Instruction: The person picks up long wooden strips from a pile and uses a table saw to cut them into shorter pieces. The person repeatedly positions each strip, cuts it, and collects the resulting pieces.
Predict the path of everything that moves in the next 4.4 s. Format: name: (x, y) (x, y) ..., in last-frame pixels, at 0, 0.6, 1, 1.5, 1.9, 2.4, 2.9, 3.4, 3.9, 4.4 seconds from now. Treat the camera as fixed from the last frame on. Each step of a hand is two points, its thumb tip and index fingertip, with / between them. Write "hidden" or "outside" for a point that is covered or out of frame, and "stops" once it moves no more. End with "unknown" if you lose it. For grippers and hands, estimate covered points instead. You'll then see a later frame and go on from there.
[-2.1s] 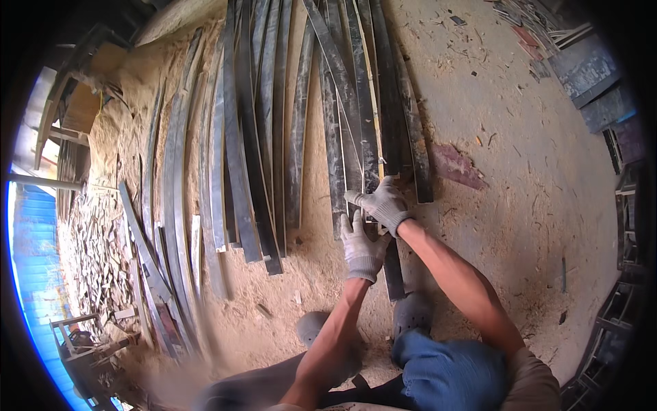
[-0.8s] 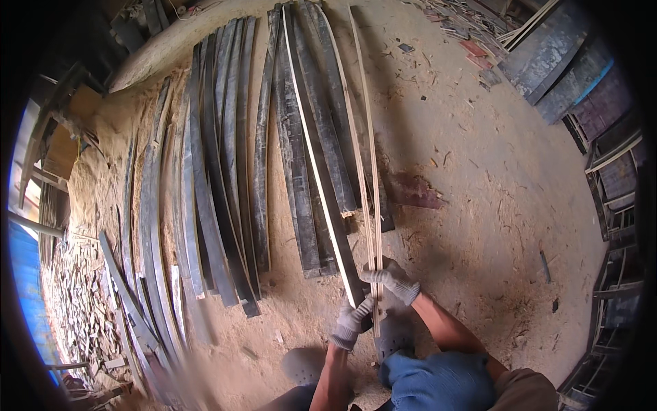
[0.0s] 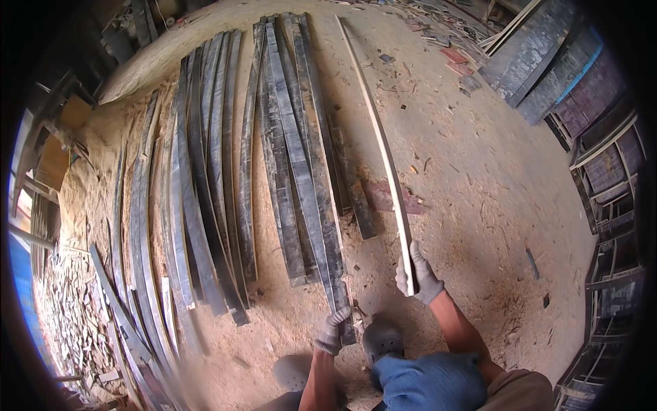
bundle of long black-faced plywood strips: (306, 175) (314, 192) (314, 181) (298, 176) (317, 160) (329, 154) (339, 161) (337, 167) (312, 186) (303, 198)
long black-faced plywood strip: (384, 149) (389, 162) (389, 151) (306, 158) (211, 196) (203, 179) (181, 167) stops
long black-faced plywood strip: (246, 154) (246, 154) (246, 154) (246, 154) (246, 154) (246, 154) (242, 164) (271, 163) hidden hidden
left hand: (346, 307)/(357, 304) (352, 308)/(361, 313) (357, 307)/(363, 311) (346, 317)/(361, 317) (374, 308)/(360, 300) (280, 256)/(275, 262) (253, 260)/(236, 251) (307, 254)/(282, 254) (321, 264)/(324, 260) (322, 266)/(331, 264)
right hand: (417, 242)/(405, 270) (423, 242)/(411, 270) (415, 247)/(414, 265) (346, 282)/(348, 290) (334, 291)/(369, 259) (364, 268)/(358, 257) (362, 266)/(364, 247) (354, 265)/(376, 236) (310, 243)/(329, 217) (306, 236)/(338, 215)

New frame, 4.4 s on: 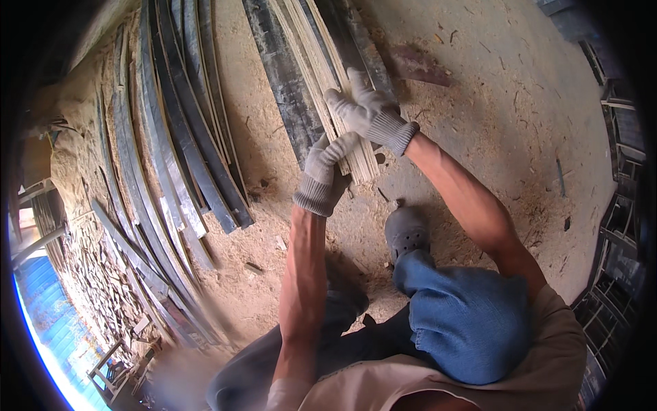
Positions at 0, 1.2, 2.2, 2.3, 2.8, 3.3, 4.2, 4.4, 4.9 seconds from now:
bundle of long black-faced plywood strips: (313, 62) hidden hidden hidden hidden outside outside stops

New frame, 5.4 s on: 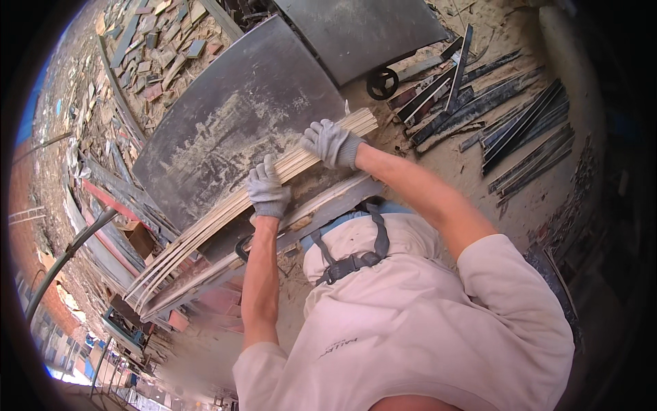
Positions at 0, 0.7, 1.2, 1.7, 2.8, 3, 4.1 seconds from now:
bundle of long black-faced plywood strips: (240, 200) (241, 195) (247, 193) (247, 190) (260, 190) (254, 195) (182, 246)
sliding metal saw table with fence: (241, 128) (241, 125) (252, 122) (257, 119) (258, 125) (251, 145) (251, 145)
left hand: (285, 184)/(265, 155) (280, 172)/(266, 156) (280, 170)/(269, 154) (280, 167)/(271, 155) (286, 177)/(274, 160) (284, 180)/(267, 164) (224, 277)/(216, 239)
right hand: (318, 152)/(310, 143) (317, 148)/(313, 137) (316, 152)/(313, 139) (311, 154)/(311, 137) (305, 152)/(308, 147) (297, 155)/(300, 147) (396, 227)/(391, 197)

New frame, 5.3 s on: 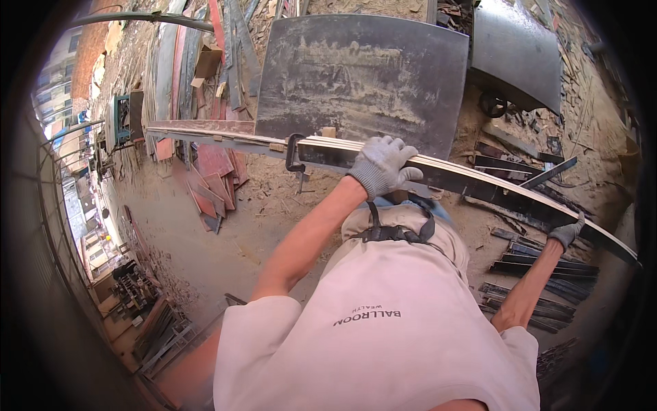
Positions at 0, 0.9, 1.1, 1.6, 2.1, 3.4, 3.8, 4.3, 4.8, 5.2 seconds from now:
bundle of long black-faced plywood strips: (447, 175) (513, 182) (516, 169) (502, 187) (482, 196) (480, 200) (480, 202) (472, 197) stops
sliding metal saw table with fence: (359, 84) (359, 84) (359, 84) (359, 84) (359, 84) (367, 89) (370, 81) (376, 78) (377, 82) (378, 88)
left hand: (423, 175)/(415, 153) (351, 155)/(345, 151) (384, 158)/(374, 154) (427, 157)/(429, 128) (387, 167)/(387, 149) (382, 160)/(381, 153) (380, 156)/(376, 151) stops
right hand: (581, 216)/(574, 209) (619, 255)/(614, 246) (627, 260)/(624, 252) (597, 242)/(592, 232) (573, 226)/(569, 221) (551, 218)/(543, 214) (524, 209)/(537, 216) (501, 210)/(502, 198) stops

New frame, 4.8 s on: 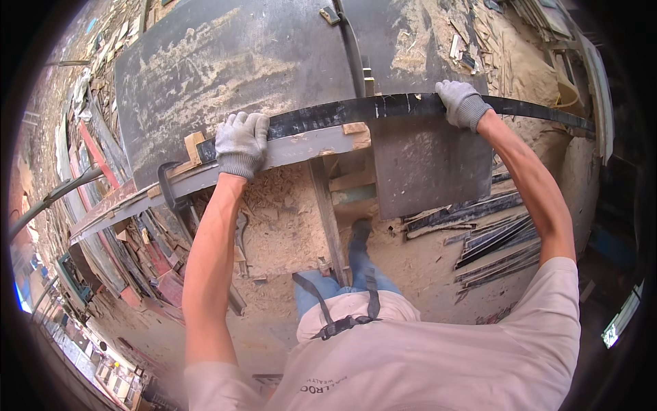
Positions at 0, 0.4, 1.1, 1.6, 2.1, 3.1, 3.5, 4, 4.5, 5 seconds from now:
bundle of long black-faced plywood strips: (406, 105) (406, 106) (496, 133) (451, 31) outside outside (344, 28) (320, 64) (328, 68) (392, 98)
sliding metal saw table with fence: (236, 64) (239, 68) (231, 65) (211, 57) stops
stack of short plywood pieces: hidden hidden (287, 123) (280, 128) (277, 61) (202, 22) stops
left hand: (264, 119)/(260, 120) (264, 118)/(259, 118) (269, 116)/(262, 118) (284, 143)/(270, 125) (274, 80)/(272, 65) (236, 12)/(223, 20) (176, 134)/(182, 130) (156, 182)/(162, 174) (165, 165)/(173, 166) (249, 124)/(242, 123)
right hand: (451, 103)/(443, 93) (452, 104)/(445, 94) (460, 131)/(457, 117) (432, 63)/(423, 45) (410, 9)/outside (384, 9)/outside (292, 56)/(274, 47) (402, 38)/(389, 28) (416, 41)/(404, 28) (492, 102)/(478, 82)

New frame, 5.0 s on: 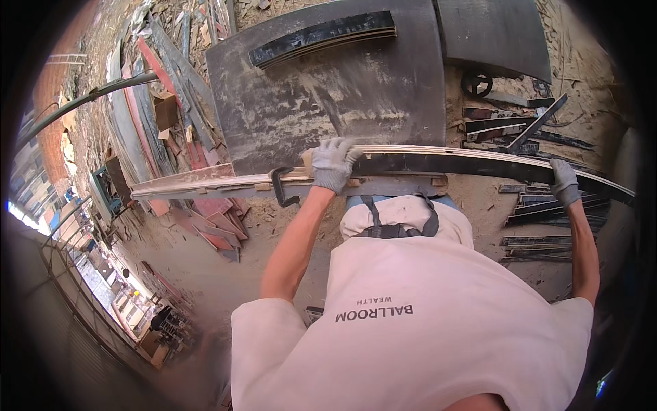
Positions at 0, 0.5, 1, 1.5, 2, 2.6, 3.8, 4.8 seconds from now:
bundle of long black-faced plywood strips: (477, 162) (468, 165) (464, 168) (467, 172) (485, 180) (479, 179) (523, 202) (518, 105)
sliding metal saw table with fence: (331, 90) (331, 90) (331, 90) (344, 101) (363, 109) (367, 120) (355, 108) (329, 80)
stack of short plywood pieces: hidden hidden hidden hidden hidden hidden (390, 162) (352, 94)
left hand: (362, 151)/(352, 142) (370, 168)/(371, 151) (376, 169)/(371, 153) (375, 163)/(372, 157) (374, 163)/(370, 157) (374, 162)/(368, 156) (376, 157)/(369, 151) (340, 110)/(331, 87)
right hand: (553, 182)/(551, 161) (546, 176)/(542, 156) (541, 182)/(537, 161) (532, 186)/(531, 168) (533, 188)/(532, 173) (535, 187)/(534, 175) (526, 205)/(528, 195) (534, 100)/(523, 82)

